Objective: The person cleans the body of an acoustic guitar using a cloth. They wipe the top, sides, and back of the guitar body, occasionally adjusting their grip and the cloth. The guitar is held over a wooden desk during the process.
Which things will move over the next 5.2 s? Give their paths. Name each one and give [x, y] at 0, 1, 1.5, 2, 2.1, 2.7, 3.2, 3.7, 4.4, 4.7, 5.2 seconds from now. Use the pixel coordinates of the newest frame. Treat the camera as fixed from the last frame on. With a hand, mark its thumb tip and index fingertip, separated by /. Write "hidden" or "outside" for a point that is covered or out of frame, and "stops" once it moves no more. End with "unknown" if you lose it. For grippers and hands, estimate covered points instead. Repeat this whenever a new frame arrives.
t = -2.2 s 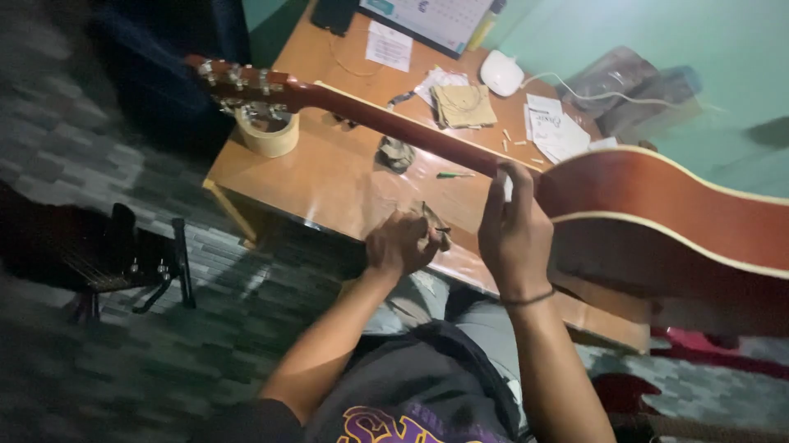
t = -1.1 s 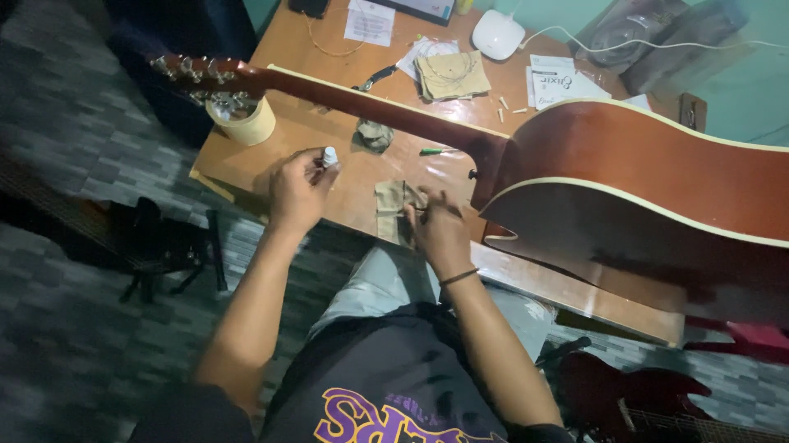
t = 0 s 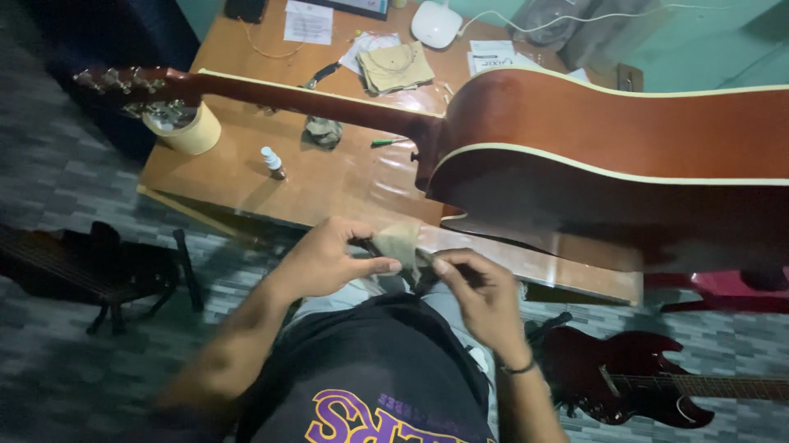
brown acoustic guitar: [549, 160] [549, 160] [595, 172] [570, 176] [567, 170] [563, 167] [559, 163] [555, 165] stops
beige cleaning cloth: [402, 250] [521, 136] [477, 109] [453, 110] [452, 103] [447, 134] [421, 134] [426, 141] [415, 112] [411, 124] [411, 142]
left hand: [401, 262]/[388, 258] [423, 153]/[445, 161] [368, 145]/[351, 114] [344, 117]/[343, 122] [347, 119]/[343, 116] [331, 103]/[355, 114] [343, 91]/[346, 119] [331, 91]/[349, 120] [333, 109]/[341, 117] [334, 105]/[348, 115] [344, 114]/[346, 119]
right hand: [439, 263]/[431, 261] [573, 154]/[589, 148] [416, 188]/[464, 84] [391, 195]/[442, 89] [384, 186]/[437, 76] [366, 219]/[416, 125] [365, 223]/[394, 124] [365, 217]/[413, 141] [334, 160]/[402, 99] [336, 174]/[400, 113] [359, 227]/[388, 133]

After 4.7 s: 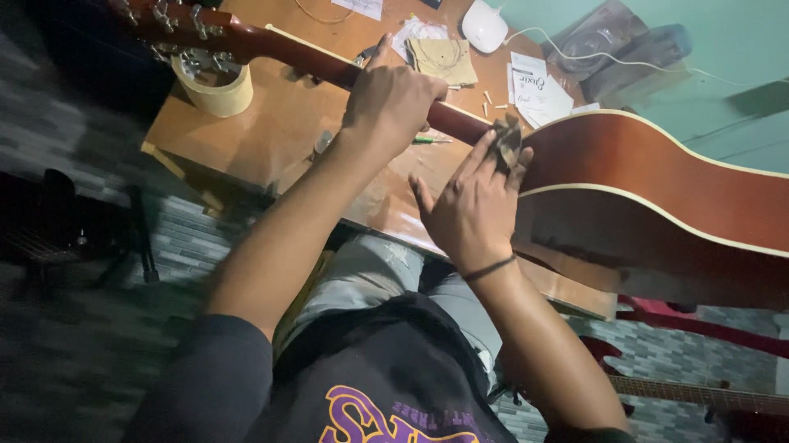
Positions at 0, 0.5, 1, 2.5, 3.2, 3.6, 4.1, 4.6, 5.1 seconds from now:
beige cleaning cloth: [508, 144] [521, 167] [517, 171] [509, 131] [531, 134] [548, 169] [604, 166] [596, 131] [525, 175]
left hand: [414, 100]/[427, 114] [421, 112]/[423, 119] [413, 104]/[422, 118] [409, 89]/[423, 118] [406, 92]/[427, 113] [404, 90]/[421, 114] [419, 116]/[427, 112] [409, 97]/[420, 112] [406, 91]/[420, 115]
right hand: [411, 177]/[495, 129] [435, 238]/[502, 154] [438, 243]/[501, 166] [421, 176]/[483, 107] [432, 189]/[514, 180] [460, 238]/[531, 177] [494, 241]/[569, 147] [484, 206]/[571, 105] [464, 233]/[484, 194]

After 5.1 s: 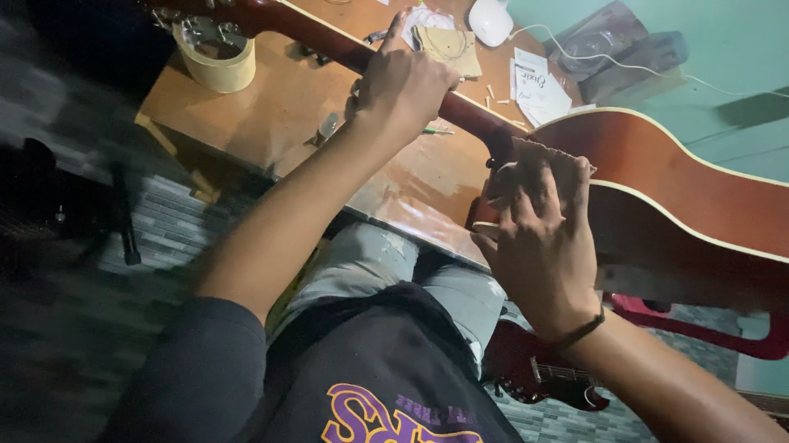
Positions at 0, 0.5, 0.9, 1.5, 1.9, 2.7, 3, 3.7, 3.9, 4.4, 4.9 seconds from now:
brown acoustic guitar: [616, 197] [618, 197] [620, 198] [615, 200] [614, 194] [616, 195] [623, 198] [636, 206] [637, 207] [653, 209] [652, 211]
beige cleaning cloth: [542, 170] [548, 145] [541, 148] [527, 154] [588, 142] [527, 175] [548, 130] [627, 113] [648, 125] [670, 135] [672, 170]
left hand: [423, 79]/[434, 104] [426, 77]/[440, 104] [450, 77]/[438, 108] [440, 74]/[437, 108] [433, 72]/[436, 104] [441, 67]/[437, 102] [435, 80]/[438, 106] [436, 102]/[437, 101] [436, 101]/[437, 99] [442, 108]/[453, 91] [442, 108]/[452, 85]
right hand: [478, 225]/[499, 186] [453, 213]/[512, 146] [443, 223]/[517, 149] [443, 219]/[508, 141] [491, 213]/[565, 126] [453, 242]/[493, 174] [447, 177]/[530, 116] [536, 150]/[620, 74] [536, 187]/[626, 106] [605, 166]/[661, 100] [566, 220]/[645, 142]

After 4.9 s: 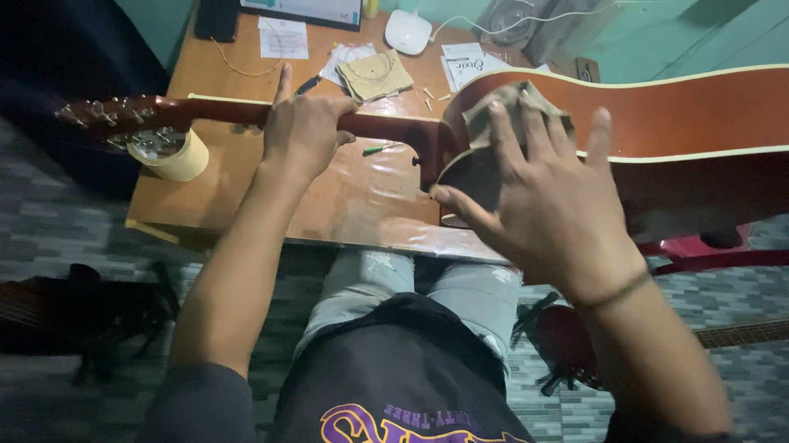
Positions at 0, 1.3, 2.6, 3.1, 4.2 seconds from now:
brown acoustic guitar: [545, 158] [582, 158] [604, 157] stops
beige cleaning cloth: [515, 118] [562, 128] [544, 85] [569, 116] [563, 93]
left hand: [354, 133]/[356, 111] [398, 150]/[396, 64] [468, 170]/[486, 38] [489, 179]/[484, 35] [509, 137]/[521, 74]
right hand: [436, 196]/[494, 101] [499, 220]/[552, 122] [502, 107]/[535, 45] [509, 150]/[557, 81] [515, 127]/[544, 57]

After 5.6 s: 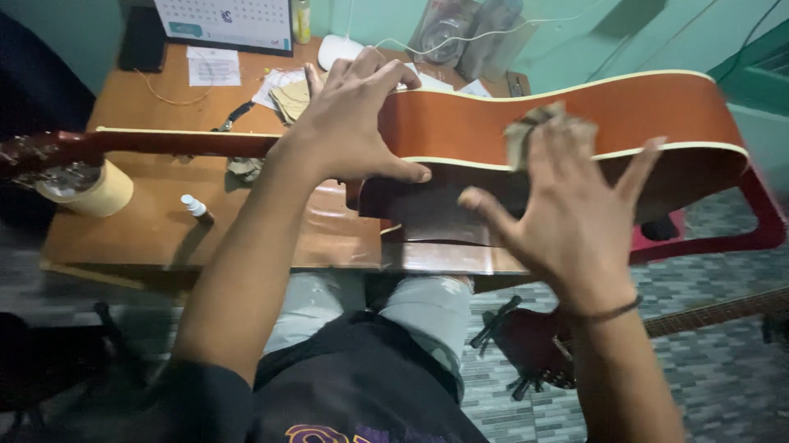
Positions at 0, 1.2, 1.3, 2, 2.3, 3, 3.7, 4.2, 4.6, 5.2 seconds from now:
brown acoustic guitar: [487, 166] [488, 165] [490, 163] [488, 164] [493, 165] [489, 162] [497, 166] [504, 166] [510, 166] [530, 162]
beige cleaning cloth: [546, 138] [625, 119] [668, 100] [706, 97] [620, 100] [645, 105] [670, 114] [748, 107] [680, 88] [751, 85]
left hand: [428, 182]/[416, 90] [421, 179]/[411, 87] [421, 180]/[413, 85] [417, 183]/[414, 70] [422, 181]/[408, 89] [418, 182]/[411, 87] [534, 202]/[504, 76] [581, 187]/[571, 63] [577, 182]/[557, 83] [582, 188]/[573, 75]
right hand: [459, 194]/[532, 116] [537, 165]/[597, 125] [592, 113]/[668, 90] [669, 96]/[706, 72] [502, 115]/[552, 118] [526, 136]/[612, 89] [583, 179]/[645, 107] outside/[737, 107] [585, 170]/[634, 90] outside/[724, 66]

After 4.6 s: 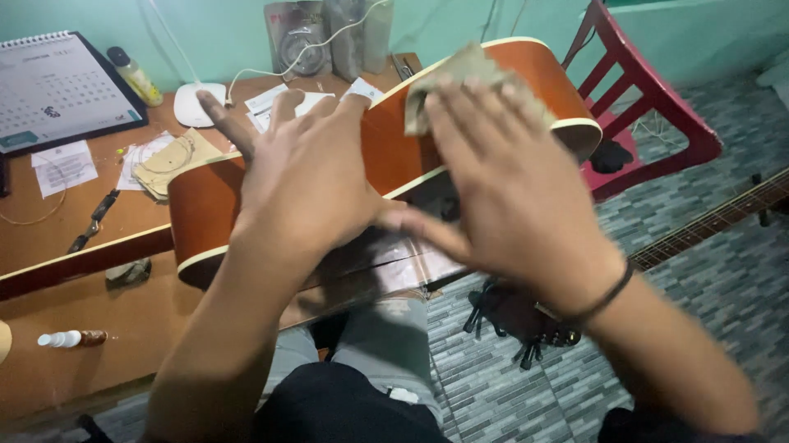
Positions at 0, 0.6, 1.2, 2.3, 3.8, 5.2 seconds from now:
brown acoustic guitar: [345, 215] [361, 206] [372, 203] [457, 184] [490, 178] [478, 174]
beige cleaning cloth: [462, 92] [563, 49] [593, 57] [615, 60] [648, 98] [632, 198]
left hand: [421, 211]/[364, 106] [428, 216]/[377, 92] [415, 224]/[370, 129] [524, 172]/[483, 62] [516, 181]/[492, 83] [490, 192]/[478, 87]
right hand: [386, 223]/[428, 100] [605, 41]/[539, 28] [674, 88]/[581, 56] [681, 95]/[583, 54] [678, 175]/[596, 99] [673, 240]/[597, 170]

